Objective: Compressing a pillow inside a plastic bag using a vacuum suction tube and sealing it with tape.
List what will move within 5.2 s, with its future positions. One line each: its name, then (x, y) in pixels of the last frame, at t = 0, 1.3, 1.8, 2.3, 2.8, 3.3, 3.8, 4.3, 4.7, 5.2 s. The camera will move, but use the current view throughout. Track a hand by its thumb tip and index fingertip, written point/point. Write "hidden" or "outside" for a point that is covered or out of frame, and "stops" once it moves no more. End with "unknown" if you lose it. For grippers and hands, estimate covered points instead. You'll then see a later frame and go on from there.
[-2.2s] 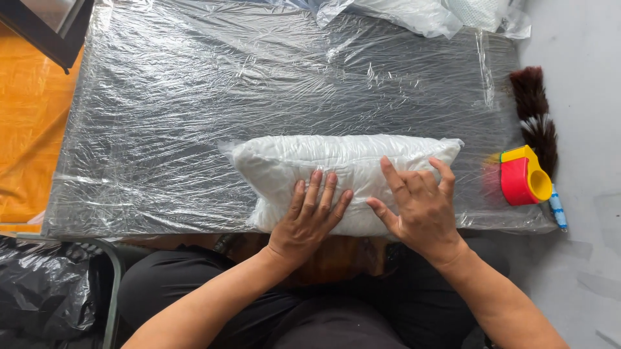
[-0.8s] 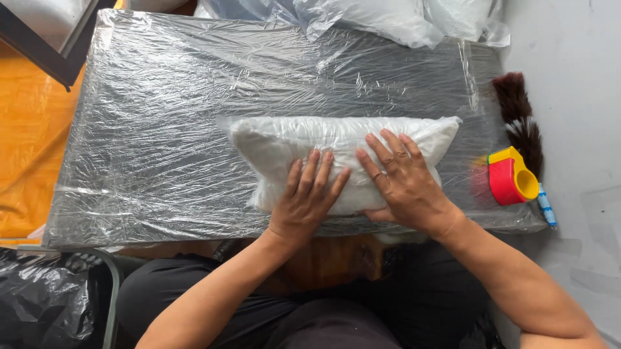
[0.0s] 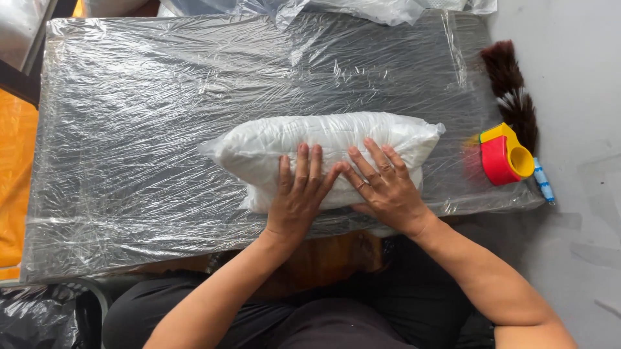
white pillow in clear plastic bag: (328, 158) (332, 152) (335, 152) (341, 157) (331, 162) (329, 166) (329, 166) (327, 165) (325, 167) (330, 150)
red and yellow tape dispenser: (505, 157) (500, 153) (542, 120) (475, 67) (370, 114) (357, 129) (356, 120) (348, 135) (346, 137) (345, 141)
left hand: (315, 179)/(340, 159) (329, 181)/(348, 165) (328, 181)/(346, 164) (326, 181)/(346, 169) (327, 185)/(342, 171) (328, 188)/(341, 170) (325, 186)/(337, 170) (323, 185)/(335, 167) (320, 184)/(322, 159) (322, 161)/(326, 135)
right hand: (355, 203)/(339, 164) (485, 164)/(506, 163) (575, 96)/(561, 103) (504, 24)/(485, 34) (374, 81)/(364, 92) (354, 101)/(346, 116) (352, 85)/(348, 101) (349, 110)/(340, 124) (349, 118)/(336, 127) (337, 132)/(339, 144)

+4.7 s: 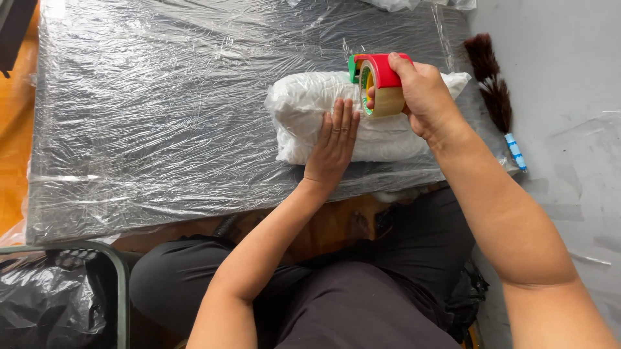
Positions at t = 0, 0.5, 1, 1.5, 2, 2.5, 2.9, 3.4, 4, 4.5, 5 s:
white pillow in clear plastic bag: (355, 116) (359, 101) (359, 89) (364, 102) (375, 110) (376, 123) (376, 128) (375, 129) (376, 132) (379, 129) (382, 127)
red and yellow tape dispenser: (381, 83) (385, 85) (394, 128) (403, 190) (400, 202) (392, 212) (385, 220) (383, 217) (381, 221) (394, 235) (395, 238)
left hand: (348, 135)/(354, 108) (350, 112)/(356, 86) (348, 90)/(353, 68) (353, 138)/(352, 79) (364, 150)/(358, 85) (352, 168)/(366, 100) (376, 183)/(365, 113) (372, 182)/(383, 118) (364, 182)/(389, 130) (366, 186)/(389, 112) (390, 186)/(382, 104)
right hand: (396, 57)/(376, 71) (387, 69)/(381, 85) (401, 129)/(391, 138) (414, 208)/(403, 197) (408, 218)/(398, 210) (397, 227)/(390, 220) (391, 235)/(384, 228) (390, 231)/(383, 225) (390, 211)/(381, 220) (401, 233)/(394, 239) (405, 239)/(395, 242)

